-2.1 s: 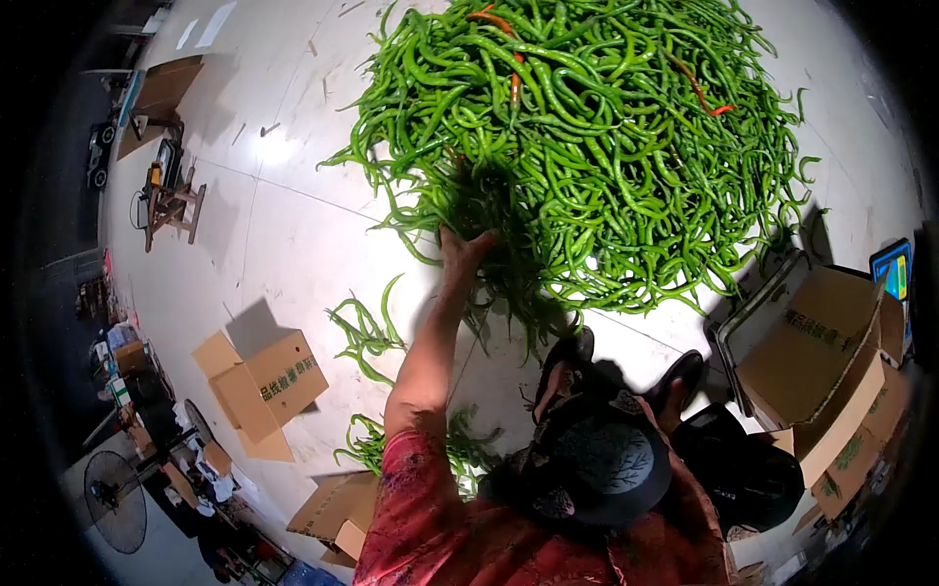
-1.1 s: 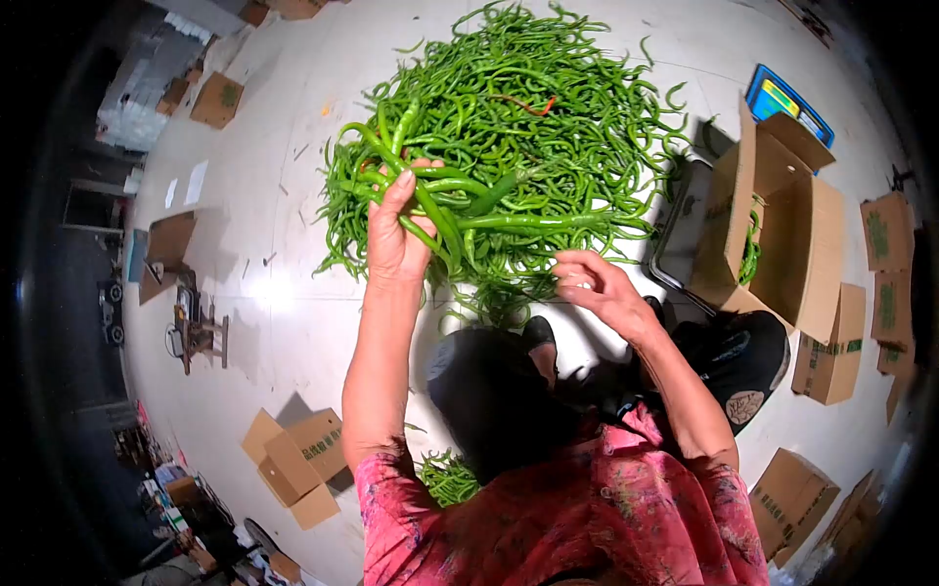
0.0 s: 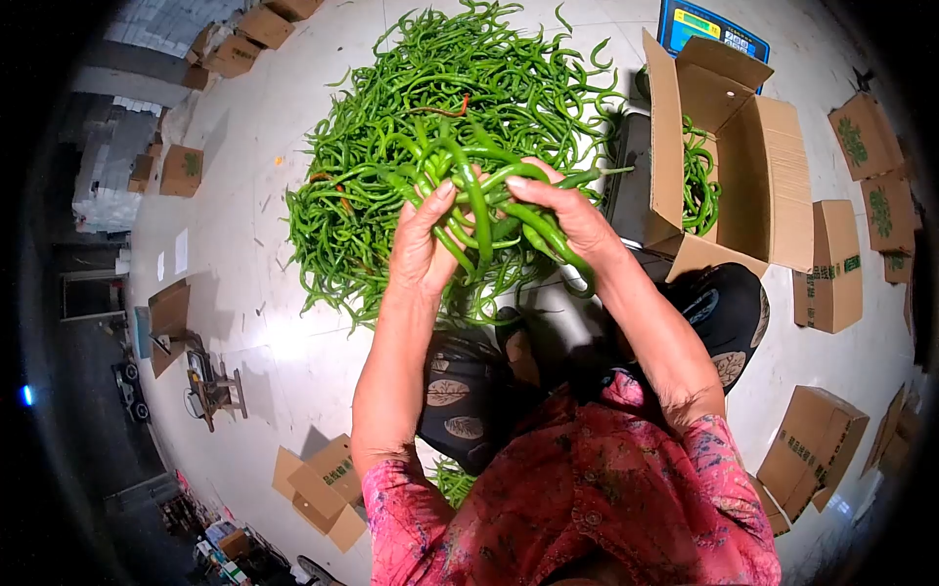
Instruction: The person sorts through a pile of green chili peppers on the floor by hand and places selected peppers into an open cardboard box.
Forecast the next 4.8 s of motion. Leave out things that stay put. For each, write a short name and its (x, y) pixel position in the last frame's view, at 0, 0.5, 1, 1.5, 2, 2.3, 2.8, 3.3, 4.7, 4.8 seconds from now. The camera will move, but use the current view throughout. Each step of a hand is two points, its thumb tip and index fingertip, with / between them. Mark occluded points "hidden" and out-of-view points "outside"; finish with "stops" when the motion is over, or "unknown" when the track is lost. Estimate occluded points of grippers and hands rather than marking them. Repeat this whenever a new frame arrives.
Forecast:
bunch of green chili peppers: (481, 202) (502, 197) (521, 201) (557, 214) (583, 216) (667, 179) (786, 147) (718, 166) hidden hidden
single green chili pepper: hidden hidden hidden hidden hidden (532, 200) (553, 209) (561, 173) hidden hidden
left hand: (451, 187)/(453, 165) (478, 193)/(465, 149) (486, 181)/(489, 161) (521, 177)/(541, 169) (541, 167)/(559, 171) (520, 165)/(535, 148) (544, 166)/(551, 151) (558, 146)/(561, 126) (530, 243)/(537, 230) (540, 220)/(547, 207)
right hand: (514, 181)/(495, 168) (547, 175)/(521, 170) (566, 176)/(543, 169) (587, 178)/(547, 173) (593, 177)/(565, 173) (678, 127)/(645, 117) (789, 107)/(769, 106) (740, 163)/(739, 159) (571, 265)/(572, 263) (578, 254)/(577, 253)

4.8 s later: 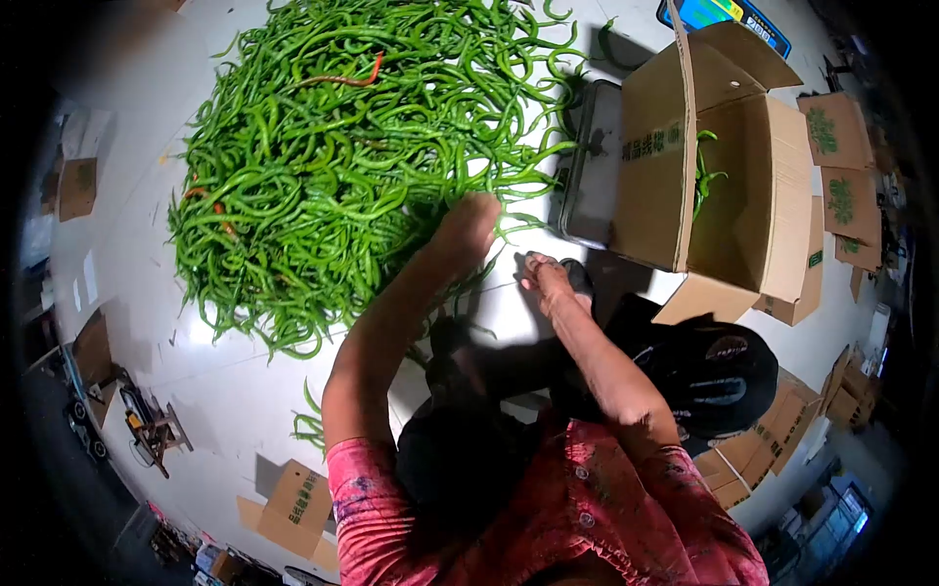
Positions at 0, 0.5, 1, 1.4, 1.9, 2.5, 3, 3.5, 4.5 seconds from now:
bunch of green chili peppers: hidden (554, 156) (511, 184) (514, 179) (356, 222) (372, 474) (381, 425) (357, 411) (441, 558)
left hand: (485, 227)/(495, 210) (545, 167)/(552, 146) (498, 223)/(506, 161) (513, 216)/(503, 173) (341, 211)/(354, 139) (357, 538)/(336, 331) (331, 438)/(323, 296) (284, 377)/(277, 284) (438, 577)/(442, 455)
right hand: (529, 258)/(527, 255) (529, 239)/(526, 237) (524, 212)/(522, 208) (520, 201)/(518, 195) (520, 189)/(501, 178) (472, 505)/(417, 416) (529, 447)/(518, 380) (530, 453)/(500, 424) outside/(482, 508)

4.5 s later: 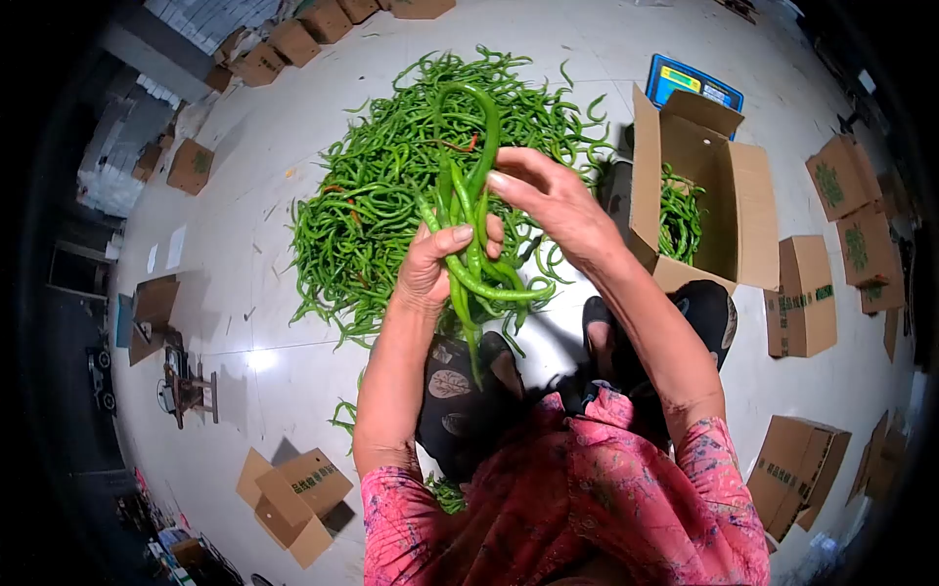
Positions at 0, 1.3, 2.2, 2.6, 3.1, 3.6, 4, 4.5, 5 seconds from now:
bunch of green chili peppers: (469, 234) (541, 225) (579, 233) (605, 219) (699, 180) (689, 197) (678, 212) stops
single green chili pepper: hidden hidden (540, 263) (574, 244) (554, 214) (538, 173) (526, 190) (385, 255) hidden
left hand: (466, 233)/(484, 189) (516, 197)/(520, 173) (547, 218)/(551, 207) (570, 246)/(569, 247) (524, 225)/(529, 233) (502, 199)/(520, 195) (520, 208)/(525, 197) (392, 279)/(391, 273) (420, 311)/(409, 298)
right hand: (499, 176)/(493, 164) (535, 241)/(531, 211) (595, 217)/(574, 206) (626, 199)/(605, 188) (728, 153)/(719, 148) (696, 197)/(704, 192) (684, 228)/(692, 223) (584, 334)/(584, 322) (540, 359)/(536, 353)

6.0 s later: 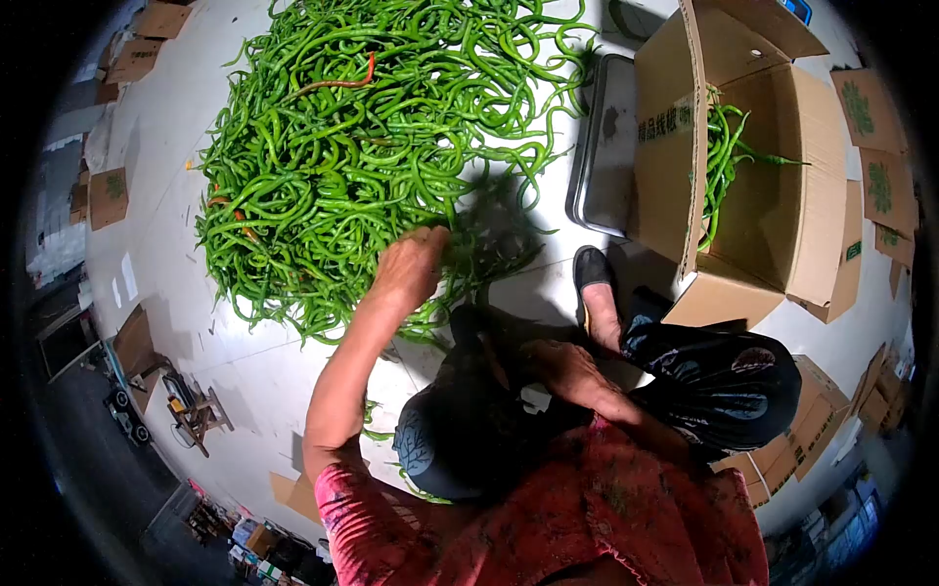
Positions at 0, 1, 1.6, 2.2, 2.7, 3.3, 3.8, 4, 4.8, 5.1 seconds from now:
bunch of green chili peppers: (452, 252) (508, 162) (431, 361) (450, 426) (439, 419) (337, 390) (339, 370) (318, 415) (535, 423) (594, 386)
single green chili pepper: hidden hidden hidden (639, 397) (612, 452) (610, 442) outside hidden hidden hidden
left hand: (435, 260)/(445, 245) (498, 176)/(500, 147) (454, 393)/(464, 312) (448, 443)/(478, 391) (467, 424)/(449, 377) (327, 407)/(329, 379) (356, 399)/(352, 345) (359, 453)/(344, 383) (495, 465)/(501, 477) (454, 511)/(441, 528)
right hand: (532, 363)/(524, 350) (531, 363)/(525, 349) (494, 426)/(500, 294) (527, 416)/(465, 386) (520, 466)/(463, 417) (572, 478)/(506, 404) outside outside (543, 430)/(474, 336) (611, 445)/(555, 324)

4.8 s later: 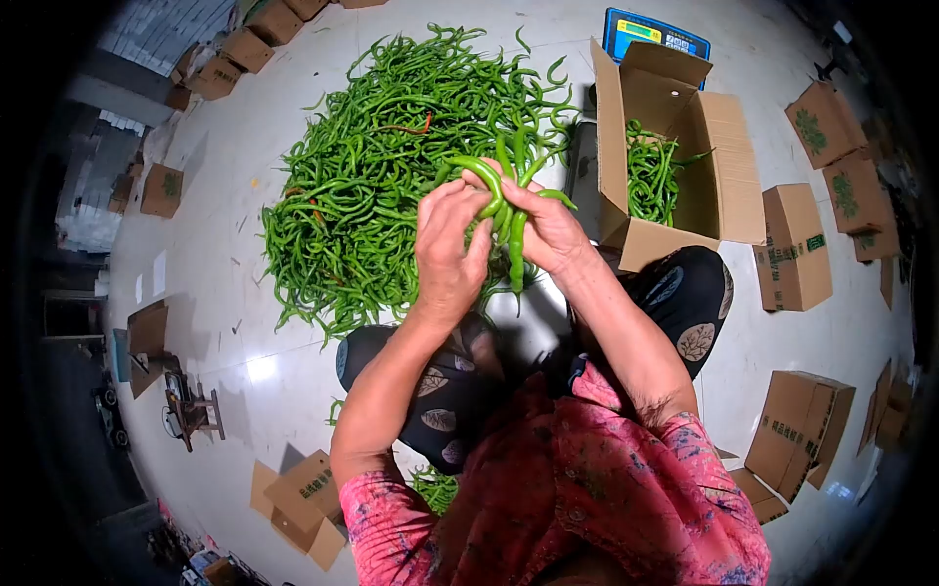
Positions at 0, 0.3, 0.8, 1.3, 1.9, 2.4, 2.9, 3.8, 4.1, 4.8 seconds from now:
bunch of green chili peppers: (508, 202) (534, 183) (583, 163) (680, 132) (591, 152) hidden hidden hidden hidden hidden
bunch of green chili peppers: hidden hidden hidden hidden hidden hidden hidden (457, 203) (453, 186) (451, 221)
bunch of green chili peppers: hidden hidden hidden hidden hidden hidden (517, 212) (507, 242) (505, 255) (485, 214)
left hand: (487, 225)/(488, 192) (462, 216)/(459, 182) (456, 198)/(455, 178) (373, 220)/(376, 212) (465, 288)/(459, 276) (447, 242)/(447, 229) (463, 215)/(465, 203) (459, 204)/(461, 198) (447, 208)/(441, 194) (460, 239)/(460, 234)
right hand: (508, 178)/(481, 161) (537, 174)/(511, 146) (566, 191)/(542, 147) (683, 167)/(686, 134) (566, 212)/(566, 204) (521, 240)/(536, 232) (509, 230)/(526, 226) (504, 255)/(518, 245) (500, 253)/(508, 246) (479, 229)/(478, 224)

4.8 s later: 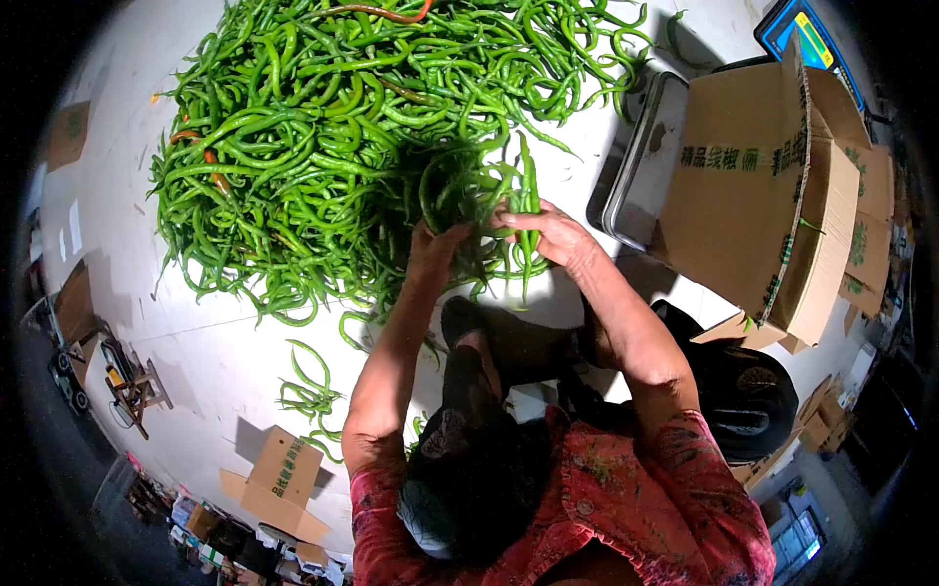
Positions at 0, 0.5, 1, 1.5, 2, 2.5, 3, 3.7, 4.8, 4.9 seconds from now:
bunch of green chili peppers: (452, 190) (416, 215) (520, 520) (703, 560) (748, 469) (800, 416) (791, 412) (791, 247) hidden hidden
bunch of green chili peppers: (524, 205) (596, 278) (770, 514) (876, 323) (850, 436) (850, 436) (850, 436) hidden hidden hidden
left hand: (466, 227)/(465, 214) (459, 283)/(464, 229) (550, 555)/(584, 432) (680, 585)/(744, 466) (715, 496)/(747, 429) (726, 508)/(789, 457) (713, 489)/(729, 413) (339, 315)/(337, 274) (333, 246)/(332, 206) (330, 234)/(334, 192)
right hand: (504, 220)/(499, 204) (599, 237)/(577, 198) (783, 406)/(777, 338) (888, 306)/(881, 260) (777, 456)/(793, 371) (784, 406)/(778, 372) (775, 448)/(784, 384) (845, 266)/(842, 243) (537, 288)/(528, 262) (538, 291)/(530, 265)

